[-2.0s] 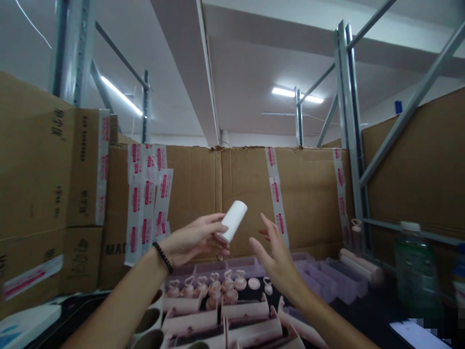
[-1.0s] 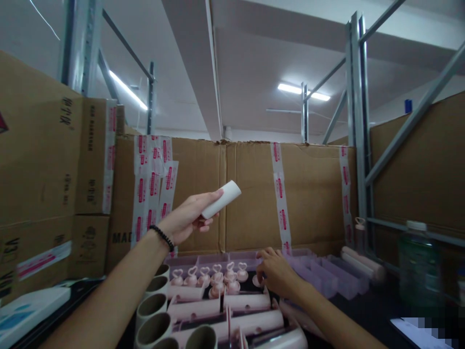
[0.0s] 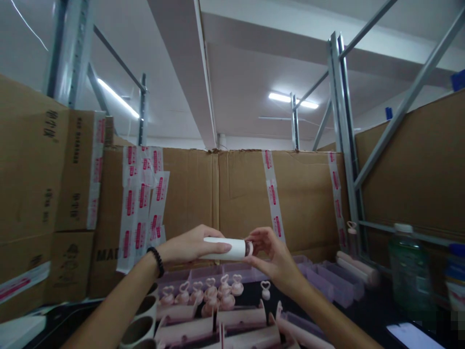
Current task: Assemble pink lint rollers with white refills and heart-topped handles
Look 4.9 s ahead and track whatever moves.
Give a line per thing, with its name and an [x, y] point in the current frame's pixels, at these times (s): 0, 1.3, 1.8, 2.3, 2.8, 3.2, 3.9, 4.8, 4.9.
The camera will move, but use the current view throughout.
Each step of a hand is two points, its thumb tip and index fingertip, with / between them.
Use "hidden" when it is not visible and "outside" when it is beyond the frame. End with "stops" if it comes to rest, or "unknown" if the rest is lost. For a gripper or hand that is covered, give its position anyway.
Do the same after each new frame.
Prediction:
white lint refill roll: [225, 249] [229, 253] [234, 236] [233, 234] [215, 216] [217, 218] [220, 220] [225, 223] [225, 224]
small pink roller end plug: [248, 249] [252, 255] [245, 256] [236, 259] [219, 234] [220, 237] [225, 237] [228, 240] [228, 241]
pink roller housing: [298, 331] [298, 331] [298, 331] [298, 331] [305, 339] [303, 326] [292, 258] [235, 219] [236, 220]
left hand: [233, 246]/[228, 253] [234, 255]/[238, 250] [236, 228]/[229, 219] [238, 240]/[236, 215] [222, 220]/[217, 201] [222, 221]/[219, 203] [227, 223]/[222, 205] [234, 227]/[229, 207] [235, 226]/[230, 206]
right hand: [246, 261]/[252, 238] [251, 260]/[243, 226] [243, 260]/[248, 221] [239, 260]/[249, 219] [303, 324]/[298, 323] [298, 312]/[298, 314] [285, 240]/[279, 241] [234, 209]/[228, 209] [235, 208]/[230, 208]

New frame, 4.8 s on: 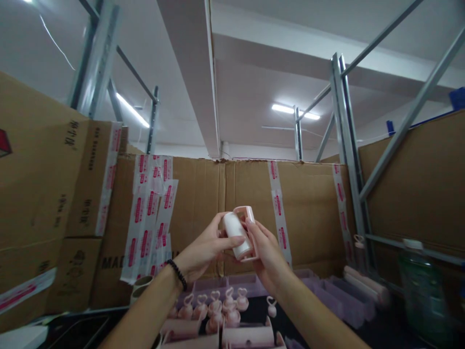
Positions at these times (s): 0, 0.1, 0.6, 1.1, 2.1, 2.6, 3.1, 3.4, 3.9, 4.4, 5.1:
white lint refill roll: [236, 235] [236, 235] [236, 238] [231, 248] [237, 257] [240, 261] [242, 255] [247, 258] [250, 260] [234, 247] [235, 250]
small pink roller end plug: [243, 253] [243, 254] [237, 262] hidden hidden hidden hidden hidden hidden hidden hidden
pink roller housing: [249, 232] [251, 232] [252, 239] [243, 255] [252, 268] [253, 271] [260, 263] [268, 263] [269, 265] [254, 251] [254, 257]
left hand: [246, 239]/[240, 218] [247, 238]/[240, 217] [242, 246]/[240, 211] [239, 247]/[248, 223] [253, 256]/[251, 244] [256, 258]/[255, 247] [260, 255]/[253, 227] [267, 266]/[261, 230] [273, 272]/[266, 230] [247, 227]/[247, 221] [251, 235]/[246, 229]
right hand: [245, 220]/[239, 220] [247, 220]/[240, 219] [247, 223]/[252, 213] [250, 226]/[251, 233] [256, 236]/[246, 242] [257, 237]/[251, 249] [263, 230]/[257, 237] [276, 227]/[257, 234] [278, 228]/[259, 238] [253, 242]/[250, 230] [249, 249]/[250, 232]

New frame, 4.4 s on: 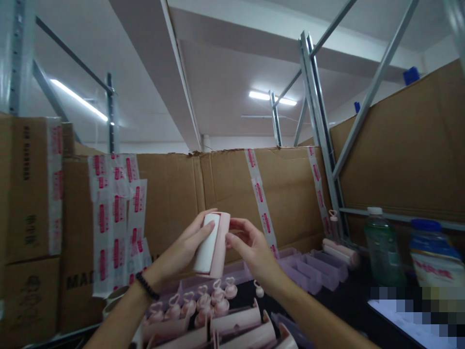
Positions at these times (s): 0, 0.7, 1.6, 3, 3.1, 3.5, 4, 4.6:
white lint refill roll: [207, 243] [209, 247] [184, 239] [202, 253] [203, 253] [204, 254] [202, 254] [197, 253]
pink roller housing: [220, 245] [223, 249] [199, 239] [217, 257] [217, 257] [218, 258] [216, 259] [213, 258]
translucent pink handle: [291, 329] [291, 329] [293, 334] [246, 261] [247, 261] [252, 262] [250, 260] [247, 261]
left hand: [218, 221]/[222, 214] [225, 228]/[222, 223] [209, 218]/[205, 226] [232, 234]/[224, 230] [233, 235]/[225, 230] [234, 234]/[226, 230] [231, 232]/[222, 231] [231, 231]/[222, 229]
right hand: [226, 235]/[225, 223] [223, 243]/[225, 225] outside/[301, 327] [261, 254]/[266, 287] [262, 255]/[266, 286] [259, 269]/[255, 264] [264, 272]/[253, 255] [256, 276]/[247, 254]

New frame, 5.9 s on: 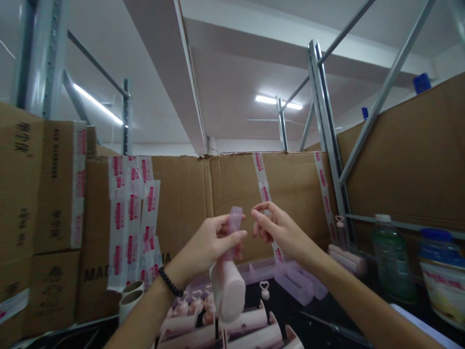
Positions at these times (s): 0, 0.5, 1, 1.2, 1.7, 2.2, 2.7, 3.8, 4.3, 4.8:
white lint refill roll: [217, 288] [215, 267] [193, 244] [196, 246] [190, 248] [190, 248] [191, 254] [192, 258] [184, 256] [186, 258]
pink roller housing: [232, 287] [202, 274] [205, 235] [210, 237] [204, 239] [205, 239] [205, 246] stops
translucent pink handle: [234, 233] [211, 225] [237, 243] [246, 246] [248, 249] [250, 248] [248, 254] [246, 255] [250, 255] [250, 254]
pink heart-topped cap: [264, 290] [264, 290] [267, 231] [265, 237] [263, 242] [263, 244] [260, 252] stops
left hand: [251, 236]/[251, 225] [221, 205]/[221, 219] [255, 244]/[246, 246] [261, 253]/[249, 255] [261, 257]/[245, 258] [265, 259]/[247, 259] [264, 265]/[252, 268] [265, 266]/[255, 267] [263, 264]/[248, 261] [265, 264]/[249, 263]
right hand: [252, 219]/[248, 221] [265, 287]/[263, 285] [270, 229]/[271, 236] [265, 237]/[267, 243] [261, 239]/[258, 250] [261, 244]/[257, 251] [260, 249]/[255, 254] [260, 250]/[259, 260] [259, 246]/[263, 261] [260, 245]/[258, 256]

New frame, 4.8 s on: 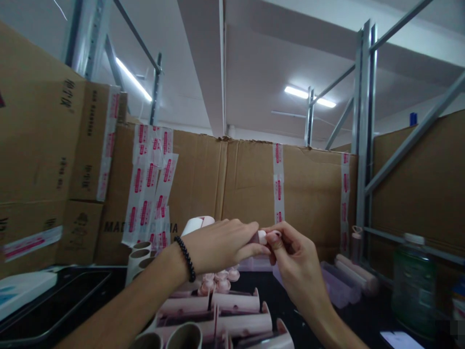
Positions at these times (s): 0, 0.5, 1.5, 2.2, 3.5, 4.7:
white lint refill roll: [191, 227] [189, 227] [193, 226] [222, 233] [247, 236] [253, 247]
pink roller housing: [208, 222] [206, 220] [209, 219] [222, 218] [239, 223] [245, 231]
translucent pink handle: [254, 238] [255, 238] [255, 237] [215, 192] [227, 204] [234, 206]
pink heart-topped cap: [267, 237] [266, 236] [269, 234] [208, 163] [209, 176] [220, 177]
translucent purple roller cover: [281, 278] [281, 278] [281, 278] [292, 276] [256, 267] [256, 261]
left hand: [269, 252]/[251, 247] [263, 249]/[250, 241] [260, 245]/[252, 241] [224, 176]/[219, 183] [235, 189]/[226, 192] [245, 195]/[234, 195]
right hand: [267, 231]/[262, 242] [263, 225]/[270, 251] [266, 221]/[271, 247] [295, 282]/[300, 270] [272, 245]/[268, 225] [273, 237]/[267, 225]

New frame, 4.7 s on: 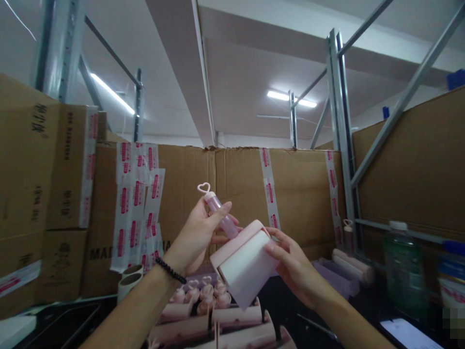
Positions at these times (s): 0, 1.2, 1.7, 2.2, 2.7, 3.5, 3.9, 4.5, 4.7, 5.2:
white lint refill roll: [246, 259] [241, 276] [288, 234] [317, 241] [317, 250] [331, 250] [332, 264] [332, 263] [333, 264] [336, 269]
pink roller housing: [237, 243] [236, 256] [288, 222] [321, 234] [319, 241] [334, 242] [332, 258] [335, 257] [335, 258] [337, 263]
translucent pink handle: [223, 218] [236, 223] [286, 197] [332, 221] [325, 228] [333, 224] [325, 239] [334, 240] [334, 240] [333, 244]
pink heart-topped cap: [206, 191] [225, 192] [282, 173] [337, 207] [326, 213] [329, 205] [318, 220] [333, 223] [332, 223] [331, 227]
translucent purple roller cover: [251, 272] [240, 279] [288, 237] [316, 243] [316, 252] [330, 252] [331, 266] [331, 266] [332, 266] [335, 272]
left hand: [233, 206]/[223, 207] [244, 218]/[237, 223] [230, 198]/[221, 197] [215, 186]/[209, 188] [214, 186]/[209, 188] [215, 186]/[211, 189] [212, 186]/[208, 189] [214, 185]/[209, 188] [213, 186]/[210, 190] [218, 204]/[214, 217]
right hand: [265, 246]/[259, 233] [252, 265]/[249, 247] [298, 236]/[291, 220] [327, 237]/[326, 236] [326, 247]/[323, 245] [335, 246]/[339, 243] [334, 261]/[336, 255] [336, 262]/[337, 256] [336, 257]/[340, 255] [265, 273]/[259, 275]

